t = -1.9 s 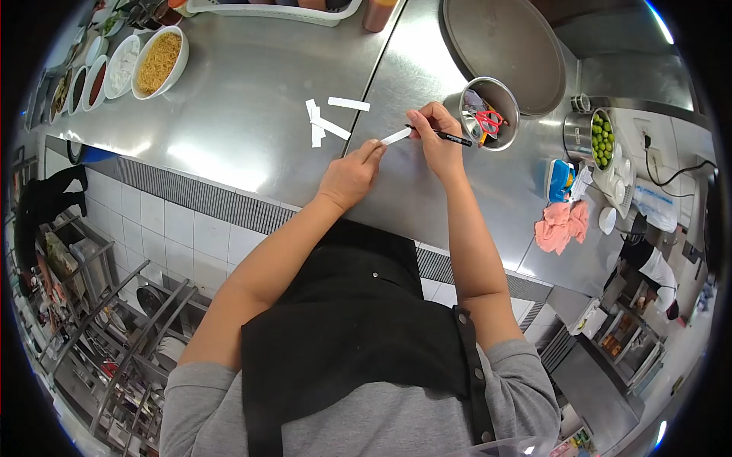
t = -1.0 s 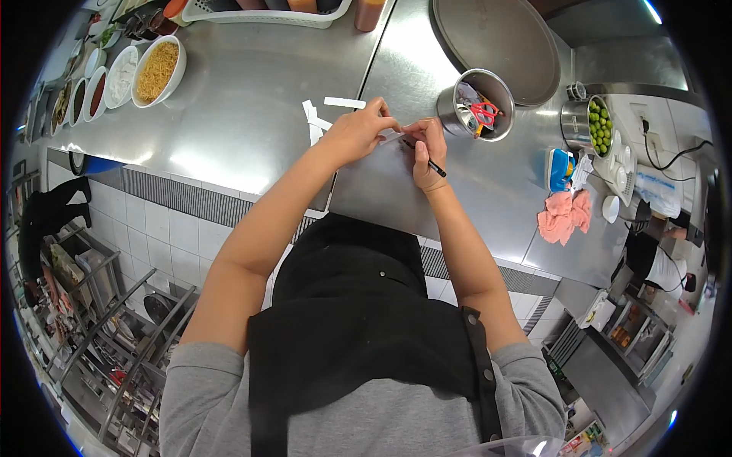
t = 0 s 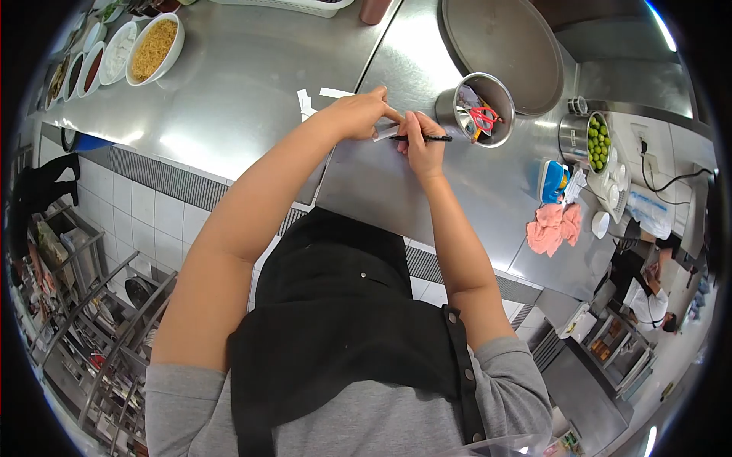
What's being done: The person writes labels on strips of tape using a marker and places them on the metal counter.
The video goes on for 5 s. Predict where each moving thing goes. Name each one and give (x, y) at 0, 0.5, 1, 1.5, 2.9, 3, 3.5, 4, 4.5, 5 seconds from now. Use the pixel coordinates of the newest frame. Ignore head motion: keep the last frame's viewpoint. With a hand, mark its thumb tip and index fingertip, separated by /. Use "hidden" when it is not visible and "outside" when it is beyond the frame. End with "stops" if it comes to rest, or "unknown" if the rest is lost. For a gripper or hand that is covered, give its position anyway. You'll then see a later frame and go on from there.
right hand: (406, 114)/(404, 133) (395, 116)/(405, 134) (390, 116)/(401, 134) (392, 116)/(402, 134) (399, 115)/(408, 134) (400, 114)/(408, 135) (399, 116)/(408, 134) (399, 118)/(410, 133) (414, 113)/(414, 134) (404, 113)/(418, 133)

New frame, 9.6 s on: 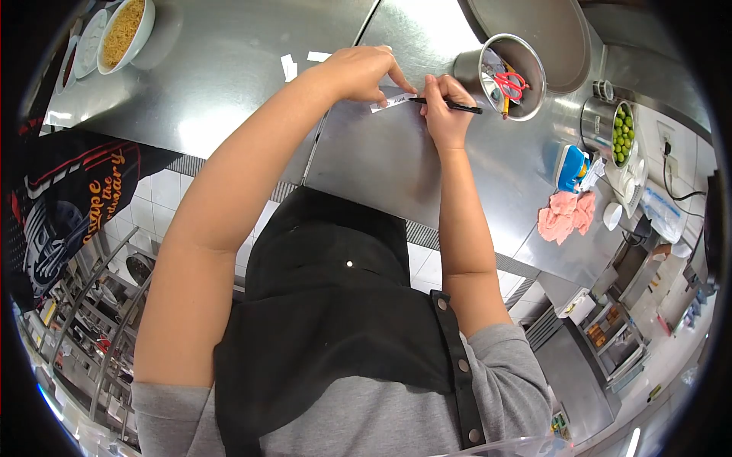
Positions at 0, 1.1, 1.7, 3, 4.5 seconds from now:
black marker pen: (447, 105) (447, 106) (447, 106) (449, 109) (455, 144)
right hand: (425, 76)/(435, 103) (427, 77)/(439, 101) (429, 76)/(439, 100) (434, 78)/(444, 102) (439, 109)/(441, 127)

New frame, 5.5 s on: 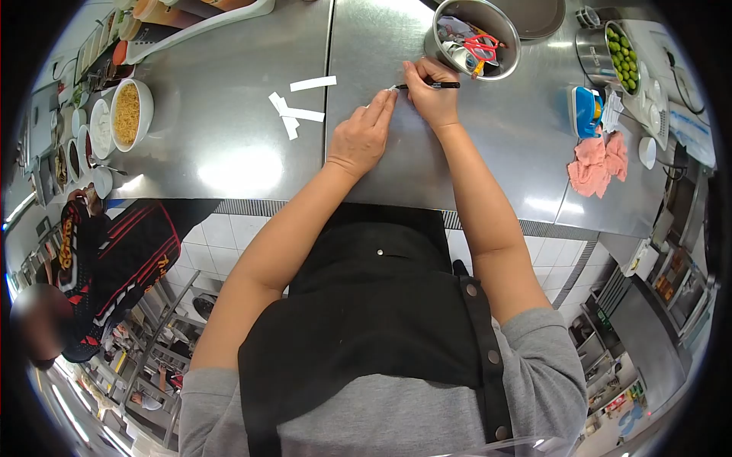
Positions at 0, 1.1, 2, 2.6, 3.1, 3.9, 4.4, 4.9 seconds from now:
black marker pen: (429, 86) (427, 86) (415, 89) (387, 145) (362, 56) (332, 96) (336, 119) (332, 171)
black marker cap: hidden hidden hidden hidden hidden (256, 109) (276, 121) (279, 167)
left hand: (381, 121)/(394, 92) (381, 121)/(393, 92) (378, 122)/(383, 98) (343, 129)/(336, 122) (331, 109)/(324, 96) (263, 118)/(263, 91) (289, 126)/(286, 105) (292, 178)/(291, 163)
right hand: (403, 65)/(420, 83) (403, 65)/(419, 81) (390, 67)/(401, 70) (384, 142)/(366, 125) (353, 66)/(349, 53) (354, 98)/(343, 86) (334, 125)/(325, 116) (329, 178)/(321, 178)

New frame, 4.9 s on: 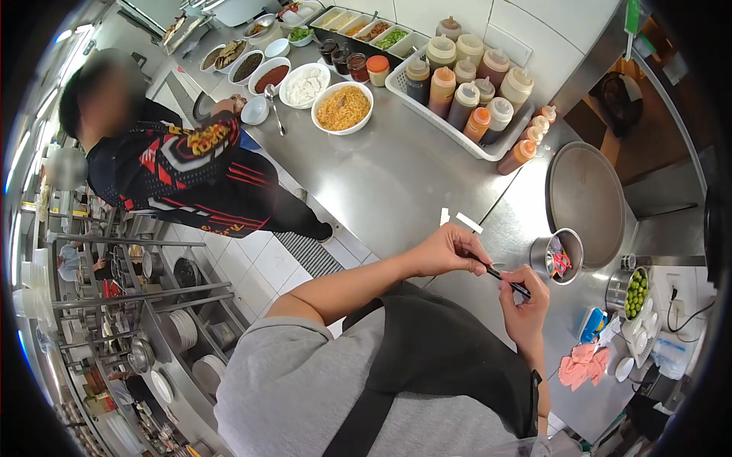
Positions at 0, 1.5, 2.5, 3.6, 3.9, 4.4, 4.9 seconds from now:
black marker pen: (508, 282) (474, 281) (471, 280) (483, 271) (486, 269) (557, 277) (511, 256)
black marker cap: (479, 263) (493, 258) (493, 259) (493, 258) (493, 258) (565, 270) (509, 241)
left hand: (482, 272)/(486, 265) (490, 269)/(494, 252) (489, 270)/(492, 255) outside outside (460, 215)/(455, 208) (467, 261)/(471, 257)
right hand: (506, 284)/(506, 282) (461, 286)/(463, 283) (461, 284)/(461, 285) (459, 282)/(462, 285) (462, 286)/(465, 287) (547, 278)/(545, 272) (507, 262)/(511, 262)

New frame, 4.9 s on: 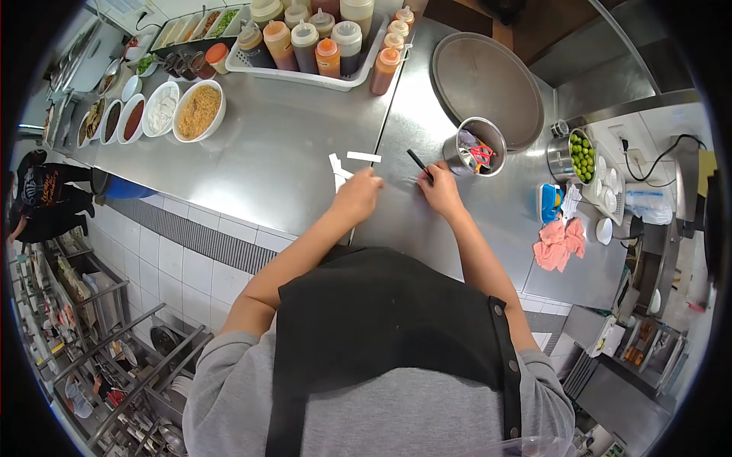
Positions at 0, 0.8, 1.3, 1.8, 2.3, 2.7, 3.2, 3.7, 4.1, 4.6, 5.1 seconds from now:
black marker pen: (423, 169) (429, 156) (424, 174) (427, 184) (411, 222) (427, 224) (463, 224) (447, 205) (440, 195) (422, 196) (449, 198)
white tape strip: (414, 181) (405, 160) stops
white tape strip: (364, 157) (370, 164) (388, 190) (405, 194) (405, 198) (405, 198) (409, 196) (409, 191) (408, 192) (401, 194) (406, 192)
black marker cap: (413, 155) (421, 140) (425, 155) (423, 170) hidden hidden hidden (398, 171) (397, 169) stops
left hand: (378, 195)/(380, 189) (363, 166)/(359, 161) (390, 192)/(383, 185) (391, 197)/(388, 194) (407, 224)/(408, 210) (411, 235)/(413, 224) (399, 192)/(420, 196) (398, 198)/(418, 188) (397, 194)/(416, 185) (389, 195)/(407, 182) (388, 197)/(415, 186)
right hand: (421, 177)/(426, 176) (426, 165)/(424, 160) (402, 182)/(404, 184) (414, 191)/(415, 195) (412, 227)/(412, 215) (421, 221)/(414, 219) (450, 202)/(449, 200) (435, 184)/(433, 199) (430, 173)/(430, 192) (407, 179)/(418, 193) (438, 176)/(439, 195)

